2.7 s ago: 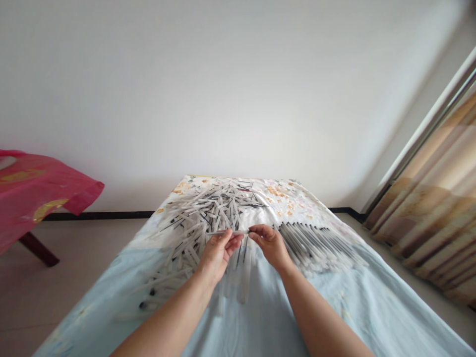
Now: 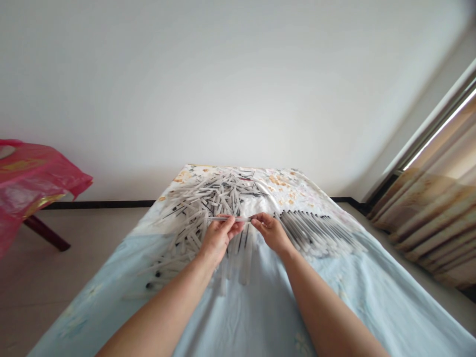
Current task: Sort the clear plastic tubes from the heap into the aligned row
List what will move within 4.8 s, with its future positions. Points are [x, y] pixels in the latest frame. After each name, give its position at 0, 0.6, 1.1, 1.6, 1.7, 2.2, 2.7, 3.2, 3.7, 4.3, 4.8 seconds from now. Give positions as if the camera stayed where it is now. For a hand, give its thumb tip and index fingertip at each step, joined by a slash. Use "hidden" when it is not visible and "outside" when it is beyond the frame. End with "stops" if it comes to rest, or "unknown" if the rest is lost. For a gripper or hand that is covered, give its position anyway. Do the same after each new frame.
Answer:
clear plastic pen tube: [229, 219] [215, 213] [219, 215] [222, 218] [225, 218] [226, 218] [244, 219] [244, 225] [247, 224] [284, 227] hidden
left hand: [235, 218]/[235, 219] [223, 210]/[223, 212] [226, 212]/[226, 214] [227, 216]/[225, 216] [231, 217]/[228, 217] [231, 226]/[234, 225] [242, 227]/[243, 227] [243, 230]/[246, 226] [244, 228]/[247, 230] [241, 225]/[242, 219] [239, 227]/[242, 222]
right hand: [253, 221]/[251, 222] [221, 258]/[215, 250] [233, 252]/[223, 242] [256, 222]/[256, 219] [256, 221]/[257, 219] [259, 216]/[257, 212] [259, 214]/[258, 208] [256, 219]/[254, 215] [257, 218]/[254, 209] [288, 227]/[285, 224] [294, 235]/[292, 230]

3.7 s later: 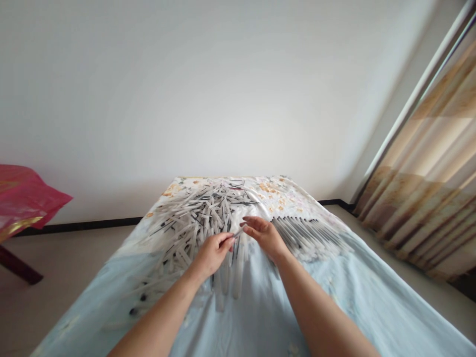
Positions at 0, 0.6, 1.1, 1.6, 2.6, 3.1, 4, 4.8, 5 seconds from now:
clear plastic pen tube: [237, 234] [274, 234] hidden hidden hidden hidden hidden hidden hidden
clear plastic pen tube: hidden hidden hidden hidden [208, 235] [220, 242] [204, 230] [219, 232] [214, 231]
thin black ink refill: hidden hidden hidden hidden hidden hidden [213, 270] [252, 224] [251, 228]
left hand: [234, 239]/[238, 240] [231, 236]/[233, 230] [229, 238]/[232, 232] [231, 253]/[227, 260] [216, 236]/[213, 237] [231, 247]/[231, 238] [209, 227]/[214, 221] [221, 228]/[223, 231] [218, 228]/[217, 232]
right hand: [246, 228]/[243, 218] [278, 234]/[275, 231] [285, 242]/[282, 237] [242, 252]/[239, 246] [238, 243]/[234, 238] [241, 227]/[237, 237] [208, 251]/[215, 252] [262, 223]/[261, 226] [262, 226]/[261, 228]

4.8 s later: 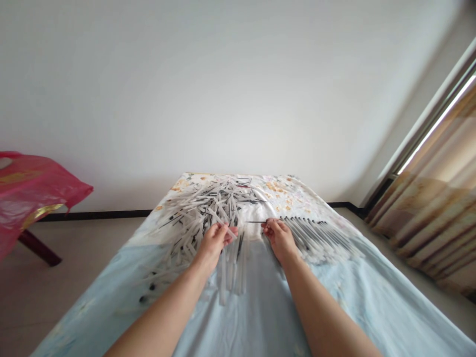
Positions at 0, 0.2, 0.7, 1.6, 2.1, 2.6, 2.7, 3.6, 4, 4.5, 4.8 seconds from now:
clear plastic pen tube: [225, 228] [221, 226] [219, 225] [218, 224] [211, 222] [212, 221] [213, 222] [223, 226] stops
thin black ink refill: [259, 222] [258, 226] [248, 226] hidden hidden hidden hidden hidden hidden hidden hidden
left hand: [228, 224]/[230, 227] [225, 224]/[224, 228] [226, 224]/[225, 226] [226, 224]/[224, 222] [217, 220]/[216, 219] [220, 221]/[219, 219] [221, 222]/[219, 220] [229, 227]/[228, 224] stops
right hand: [269, 222]/[268, 224] [269, 224]/[267, 227] [259, 225]/[257, 227] [254, 225]/[249, 217] [231, 252]/[225, 248] [232, 237]/[230, 236] [241, 228]/[239, 228] [244, 228]/[243, 224] [252, 220]/[245, 226] [246, 227]/[245, 224] [247, 226]/[244, 225]

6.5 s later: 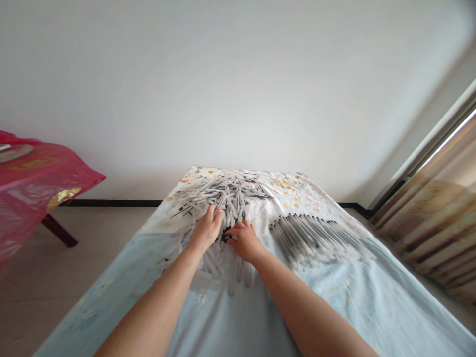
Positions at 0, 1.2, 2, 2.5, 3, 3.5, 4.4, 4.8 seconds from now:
clear plastic pen tube: [216, 211] [222, 214] [247, 223] [248, 226] [249, 226] [257, 226] hidden hidden
left hand: [222, 211]/[222, 212] [228, 215]/[230, 215] [237, 224]/[241, 222] [238, 227]/[242, 226] [239, 228]/[242, 226] [247, 229]/[252, 220] [243, 238]/[236, 240] [232, 237]/[231, 238]
right hand: [229, 241]/[225, 235] [230, 251]/[226, 247] [261, 225]/[253, 218] [259, 228]/[254, 226] [260, 226]/[255, 223] [272, 226]/[266, 222] [274, 228]/[271, 222] [258, 236]/[253, 235]

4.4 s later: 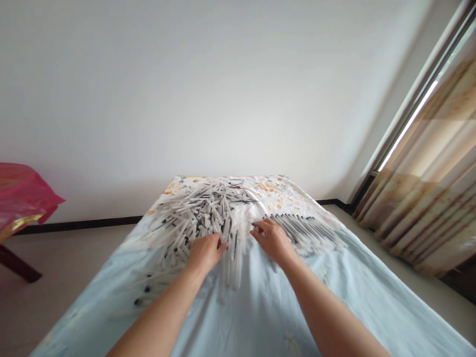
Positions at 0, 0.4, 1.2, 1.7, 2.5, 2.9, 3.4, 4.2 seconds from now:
clear plastic pen tube: hidden hidden [200, 233] [212, 231] [220, 229] [221, 217] [224, 216] [224, 223]
thin black ink refill: hidden hidden hidden [229, 252] [230, 242] [252, 210] [254, 207] [230, 220]
left hand: [228, 244]/[221, 247] [217, 245]/[217, 245] [202, 239]/[209, 229] [205, 241]/[210, 230] [209, 242]/[213, 232] [211, 224]/[215, 219] [213, 223]/[218, 217] [219, 228]/[225, 223]
right hand: [254, 231]/[252, 225] [242, 240]/[238, 240] [237, 238]/[237, 240] [226, 239]/[233, 236] [230, 229]/[233, 235] [263, 206]/[265, 206] [267, 203]/[268, 205] [245, 213]/[237, 209]

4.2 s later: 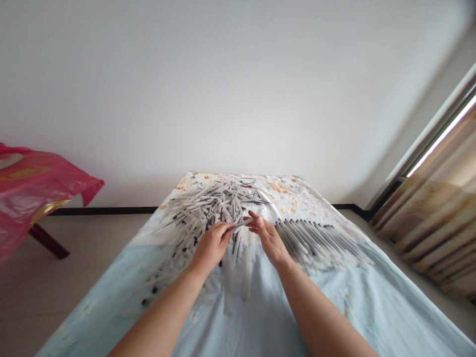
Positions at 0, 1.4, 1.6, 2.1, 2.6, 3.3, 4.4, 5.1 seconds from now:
clear plastic pen tube: [237, 226] [222, 222] [223, 223] [234, 222] [237, 225] [238, 226] stops
left hand: [231, 231]/[237, 226] [222, 226]/[226, 218] [222, 227]/[226, 220] [224, 230]/[229, 222] [228, 233]/[233, 225] [228, 233]/[234, 226] stops
right hand: [260, 218]/[250, 212] [228, 251]/[223, 247] [219, 254]/[220, 251] [249, 224]/[251, 223] [253, 223]/[253, 220] [254, 224]/[253, 221] [256, 227]/[253, 225] [257, 227]/[255, 228]

